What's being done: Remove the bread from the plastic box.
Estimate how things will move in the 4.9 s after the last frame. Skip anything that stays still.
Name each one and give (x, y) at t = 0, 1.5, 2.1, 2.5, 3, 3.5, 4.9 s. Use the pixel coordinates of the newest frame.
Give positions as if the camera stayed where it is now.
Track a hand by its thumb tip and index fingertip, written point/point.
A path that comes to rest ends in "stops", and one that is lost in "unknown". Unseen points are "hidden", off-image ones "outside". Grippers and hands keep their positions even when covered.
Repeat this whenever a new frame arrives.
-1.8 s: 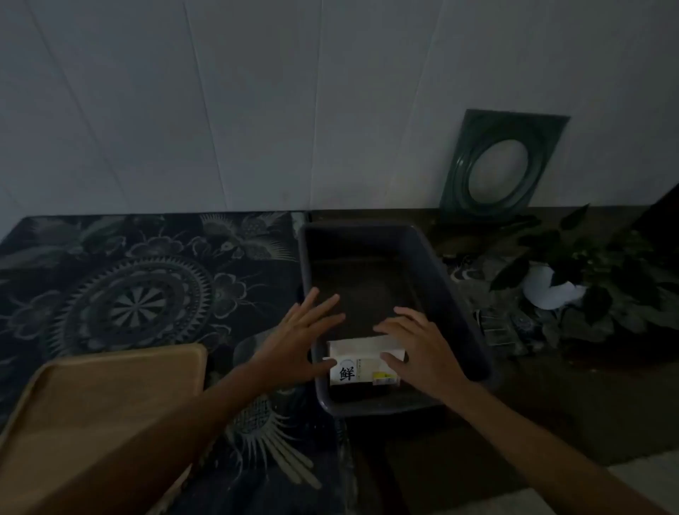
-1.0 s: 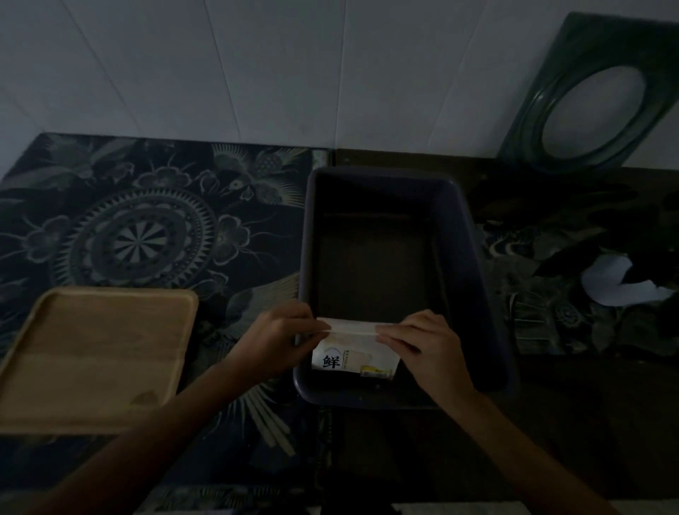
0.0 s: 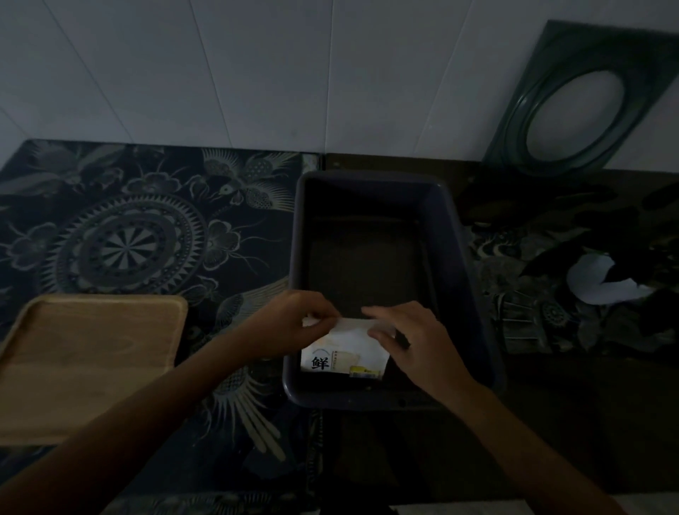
white paper bread bag: (346, 348) (349, 338) (343, 335) (353, 326) (347, 331) stops
stack of bread slices: hidden (346, 355) (346, 355) hidden hidden hidden (363, 249)
left hand: (335, 317)/(342, 318) (336, 279)/(361, 268) (331, 297)/(364, 281) (332, 294)/(343, 274) (327, 298)/(335, 272) (321, 292)/(324, 286) (335, 298)/(337, 242)
right hand: (372, 334)/(367, 308) (382, 411)/(371, 394) (353, 343)/(344, 321) (327, 346)/(336, 321) (336, 344)/(330, 301) (328, 337)/(330, 308) (372, 253)/(365, 195)

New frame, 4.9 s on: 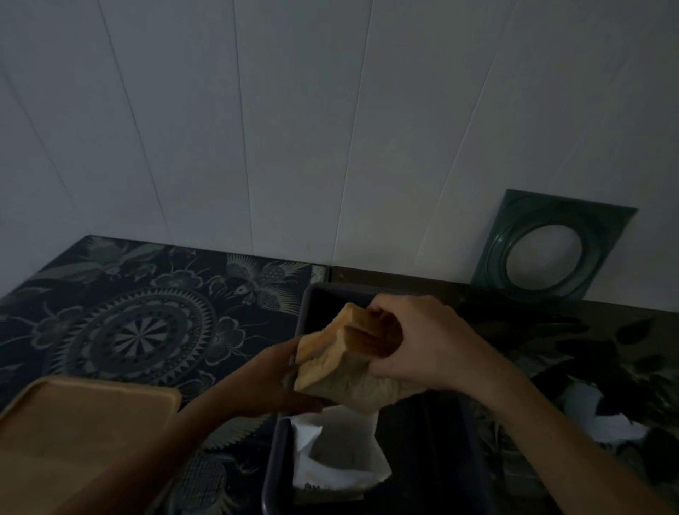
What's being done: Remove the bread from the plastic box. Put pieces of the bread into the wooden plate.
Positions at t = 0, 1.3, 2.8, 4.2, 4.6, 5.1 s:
stack of bread slices: (350, 359) (97, 406) (71, 493) stops
left hand: (324, 403)/(331, 350) (64, 398)/(103, 379) (50, 479)/(63, 467) outside outside outside
right hand: (357, 363)/(355, 315) (112, 406)/(141, 393) (92, 479)/(88, 497) (1, 476)/(0, 488) outside outside

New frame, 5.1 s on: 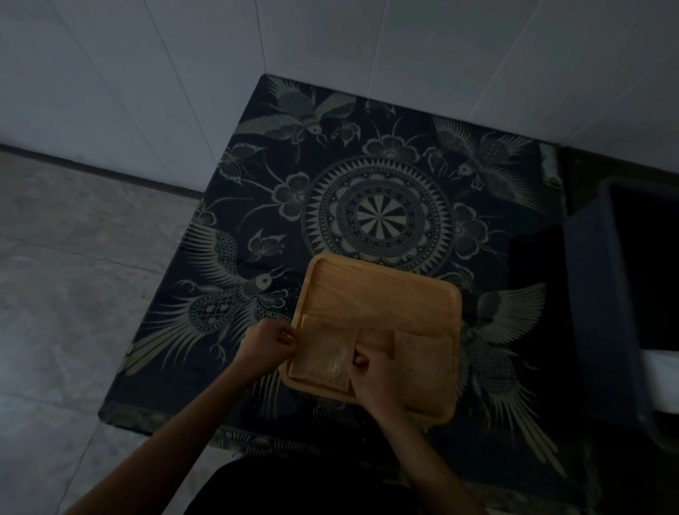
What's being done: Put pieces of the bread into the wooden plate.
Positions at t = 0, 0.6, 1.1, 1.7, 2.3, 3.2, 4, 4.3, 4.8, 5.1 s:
bread slice: hidden hidden (428, 369) (426, 367) (364, 297) (338, 290) stops
left hand: (294, 350)/(297, 341) (318, 324)/(314, 319) (393, 346)/(390, 345) (395, 360)/(389, 354) (340, 290)/(336, 283) (314, 286)/(314, 280) (314, 287)/(314, 278) (318, 289)/(317, 276) (317, 298)/(317, 286) (315, 300)/(316, 284)
right hand: (348, 358)/(343, 358) (381, 348)/(381, 343) (462, 358)/(460, 351) (442, 364)/(447, 361) (384, 300)/(388, 297) (358, 297)/(363, 288) (361, 301)/(366, 293) (365, 305)/(369, 296) (366, 322)/(365, 313) (368, 327)/(364, 315)

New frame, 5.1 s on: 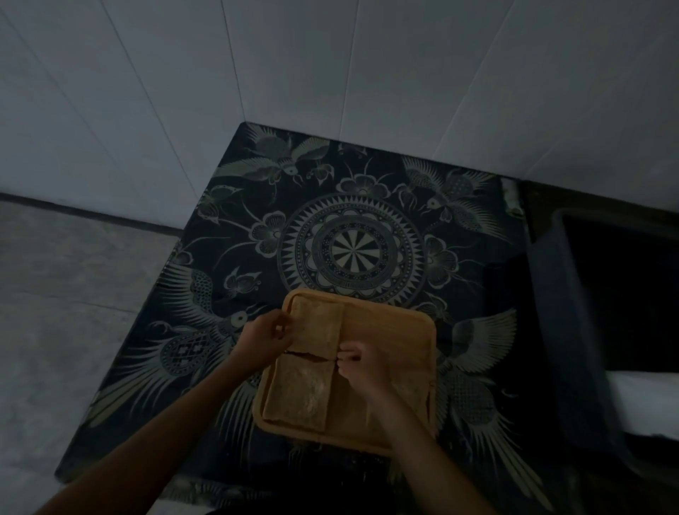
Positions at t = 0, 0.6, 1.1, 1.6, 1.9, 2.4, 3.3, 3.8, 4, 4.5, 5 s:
bread slice: hidden hidden (397, 403) (392, 406) (392, 406) (405, 361) (396, 345) stops
left hand: (289, 337)/(291, 320) (325, 336)/(323, 319) (377, 393)/(369, 381) (368, 410)/(368, 401) (369, 409)/(368, 401) (385, 357)/(379, 350) (372, 347)/(372, 335) (371, 375)/(364, 347) (370, 386)/(365, 359) stops
right hand: (344, 361)/(340, 349) (385, 354)/(385, 346) (422, 401)/(423, 407) (414, 420)/(414, 433) (414, 414)/(416, 414) (426, 363)/(428, 365) (424, 357)/(419, 350) (428, 379)/(425, 373) (425, 388)/(421, 380) stops

